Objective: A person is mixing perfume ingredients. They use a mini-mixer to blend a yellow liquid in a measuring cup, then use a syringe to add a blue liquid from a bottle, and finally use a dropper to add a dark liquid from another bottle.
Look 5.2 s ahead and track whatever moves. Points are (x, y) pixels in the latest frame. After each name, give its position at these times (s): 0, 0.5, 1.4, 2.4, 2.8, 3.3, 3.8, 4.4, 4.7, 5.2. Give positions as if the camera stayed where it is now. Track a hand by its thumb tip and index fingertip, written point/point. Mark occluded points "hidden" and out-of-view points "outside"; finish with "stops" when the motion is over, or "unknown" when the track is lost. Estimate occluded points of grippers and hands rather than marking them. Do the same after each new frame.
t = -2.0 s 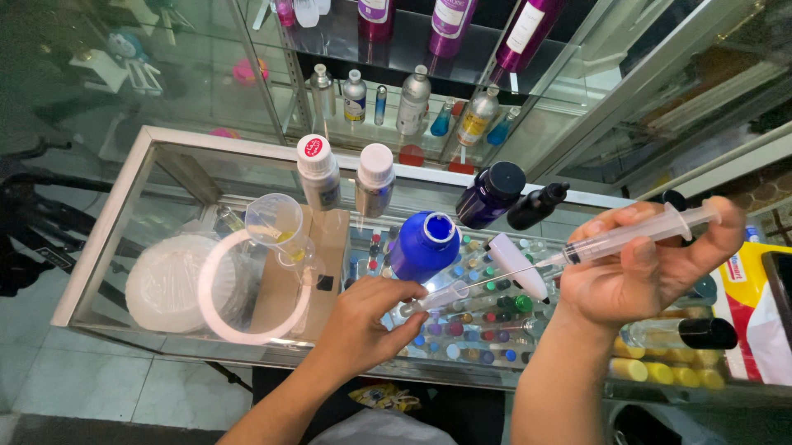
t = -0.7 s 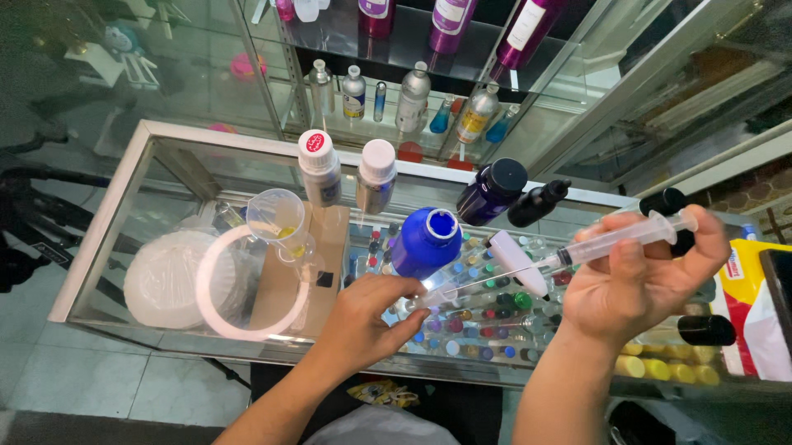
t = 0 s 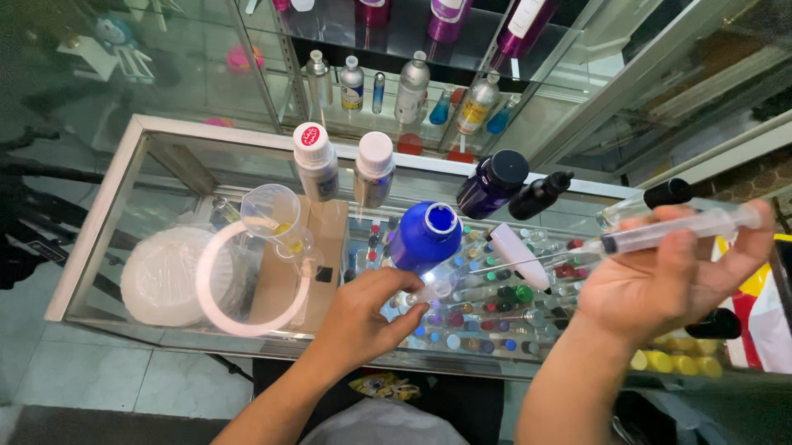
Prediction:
clear plastic syringe with needle: (662, 234) (565, 301) (565, 301) (565, 301) (565, 301) (565, 301) (565, 301) hidden hidden hidden
narrow clear graduated cylinder: (421, 293) (418, 297) (422, 297) (452, 289) (468, 284) (489, 262) (490, 263) (487, 259) (488, 261) (491, 255)
clear conical measuring cup: (277, 221) (277, 221) (277, 221) (271, 223) (312, 232) (394, 268) (395, 269) (400, 266) (409, 269) (412, 263)
left hand: (422, 304)/(418, 291) (422, 304)/(418, 291) (423, 308)/(418, 290) (293, 246)/(230, 212) (336, 249)/(303, 211) (412, 292)/(390, 244) (399, 294)/(368, 254) (402, 296)/(368, 251) (399, 296)/(387, 249) (403, 293)/(389, 256)
right hand: (677, 228)/(759, 213) (509, 262)/(527, 228) (459, 292)/(468, 271) (441, 291)/(458, 286) (453, 287)/(466, 277) (476, 267)/(495, 250) (467, 267)/(496, 251) (480, 262)/(493, 250) (479, 263)/(493, 252) (485, 255)/(498, 246)

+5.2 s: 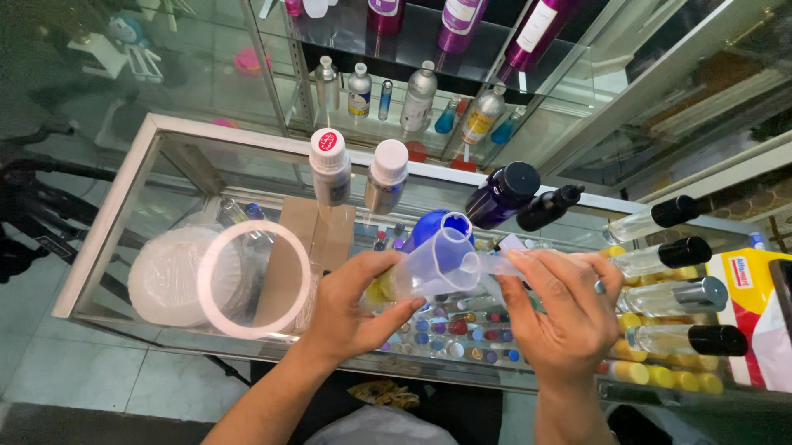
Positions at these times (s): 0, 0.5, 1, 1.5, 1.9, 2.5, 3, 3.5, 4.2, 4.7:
narrow clear graduated cylinder: (507, 266) (507, 265) (508, 266) (514, 264) (519, 264) stops
right hand: (501, 266)/(515, 257) (500, 264)/(513, 257) (504, 267)/(515, 256) (518, 255)/(519, 251) (526, 256)/(526, 253) (532, 255)/(530, 254) (537, 254)/(531, 256) (535, 256)/(529, 259) (538, 253)/(530, 259) (542, 256)/(533, 259)

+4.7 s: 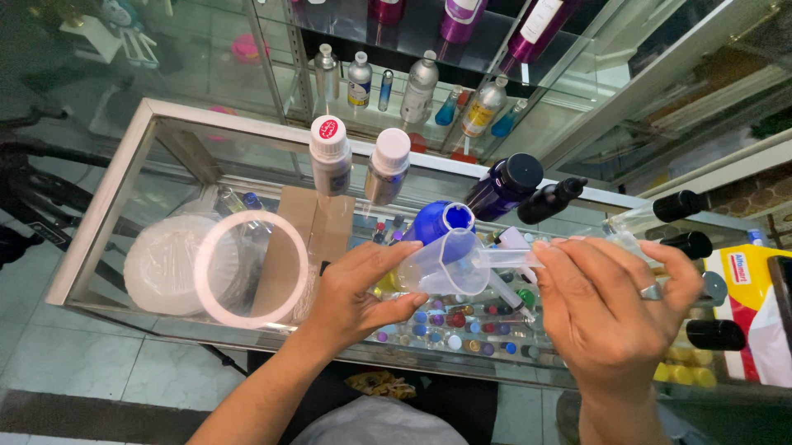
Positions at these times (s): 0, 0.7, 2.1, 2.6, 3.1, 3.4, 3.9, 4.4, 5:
narrow clear graduated cylinder: (527, 257) (526, 258) (515, 261) (512, 251) (517, 257) (519, 263) (515, 262) (534, 267) (486, 267)
clear conical measuring cup: (439, 266) (438, 265) (439, 267) (440, 270) (440, 266) (439, 267) (438, 268) (431, 259) (416, 258)
right hand: (545, 248)/(536, 251) (548, 246)/(536, 251) (534, 244)/(521, 252) (537, 231)/(517, 242) (524, 253)/(526, 248) (531, 255)/(530, 250) (536, 242)/(522, 251) (516, 268)/(535, 257) (467, 275)/(486, 265)

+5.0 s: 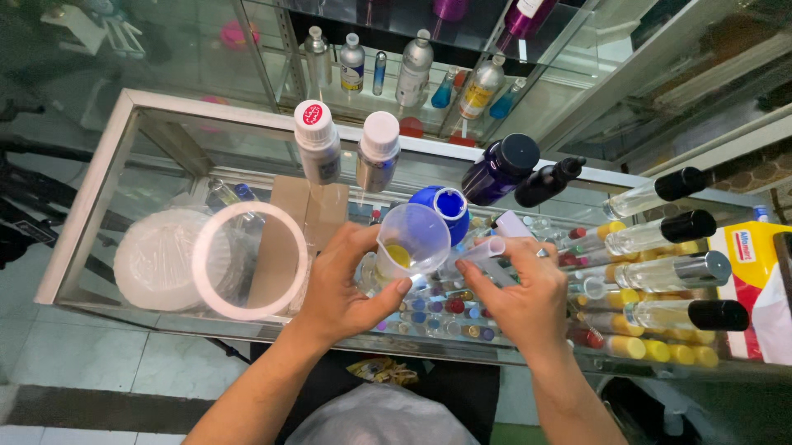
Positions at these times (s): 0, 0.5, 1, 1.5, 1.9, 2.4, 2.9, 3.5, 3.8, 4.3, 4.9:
clear conical measuring cup: (406, 246) (407, 249) (407, 248) (406, 255) (417, 263) (426, 281) (431, 282) (436, 286) stops
white handheld mini-mixer: (515, 229) (523, 237) (521, 235) (607, 242) (619, 254) (693, 261) (662, 261) (586, 279) (554, 280) (524, 281) (513, 277)
left hand: (409, 278)/(394, 234) (405, 277)/(392, 234) (404, 280)/(392, 236) (400, 284)/(394, 239) (398, 288)/(400, 243) (396, 305)/(405, 259) (402, 305)/(411, 259) (402, 307)/(395, 248) (402, 308)/(389, 255) (404, 310)/(379, 263) (407, 311)/(377, 265)
right hand: (461, 262)/(480, 251) (521, 247)/(530, 229) (511, 249)/(527, 226) (591, 248)/(608, 198) (636, 260)/(655, 194) (669, 284)/outside (628, 270)/(773, 254) (574, 286)/(681, 275) (548, 290)/(645, 282) (529, 294)/(619, 282) (525, 295)/(614, 280)

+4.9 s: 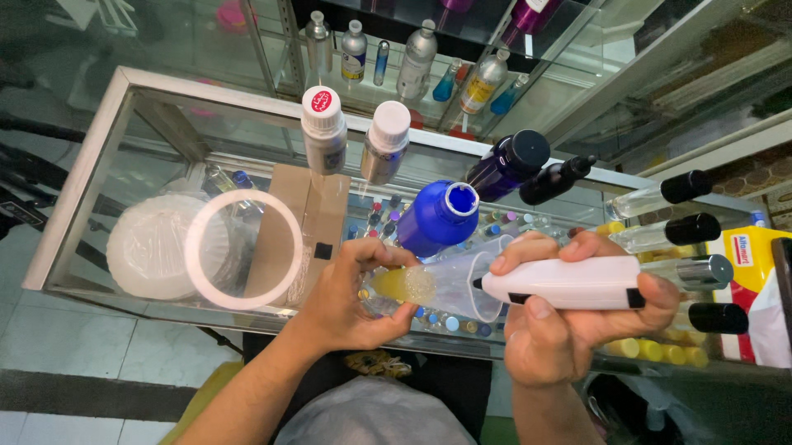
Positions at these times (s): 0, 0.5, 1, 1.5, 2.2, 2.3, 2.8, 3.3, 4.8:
white handheld mini-mixer: (563, 282) (627, 294) (571, 296) (584, 294) (582, 300) (574, 299) (562, 299) (632, 305) (595, 300)
left hand: (413, 307)/(385, 260) (413, 307)/(385, 261) (414, 306)/(386, 262) (411, 305)/(408, 261) (411, 305)/(416, 267) (411, 307)/(411, 261) (413, 309)/(388, 261) stops
right hand: (540, 295)/(637, 283) (597, 299)/(717, 295) (544, 300)/(637, 298) (560, 298)/(659, 298) (559, 304)/(656, 302) (552, 304)/(646, 301) (539, 307)/(632, 302) (603, 309)/(722, 307) (569, 304)/(666, 302)

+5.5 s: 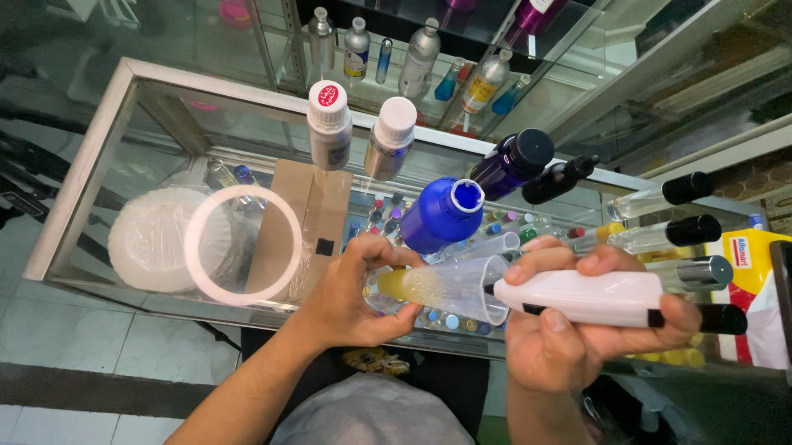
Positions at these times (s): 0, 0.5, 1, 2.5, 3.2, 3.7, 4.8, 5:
white handheld mini-mixer: (579, 298) (601, 298) (573, 295) (596, 297) (586, 298) (616, 304) (632, 306) (601, 299)
right hand: (555, 304)/(652, 299) (577, 302)/(677, 300) (551, 300)/(647, 300) (574, 303)/(670, 302) (560, 304)/(655, 303) (592, 310)/(703, 313) (605, 310)/(725, 320) (577, 305)/(677, 304)

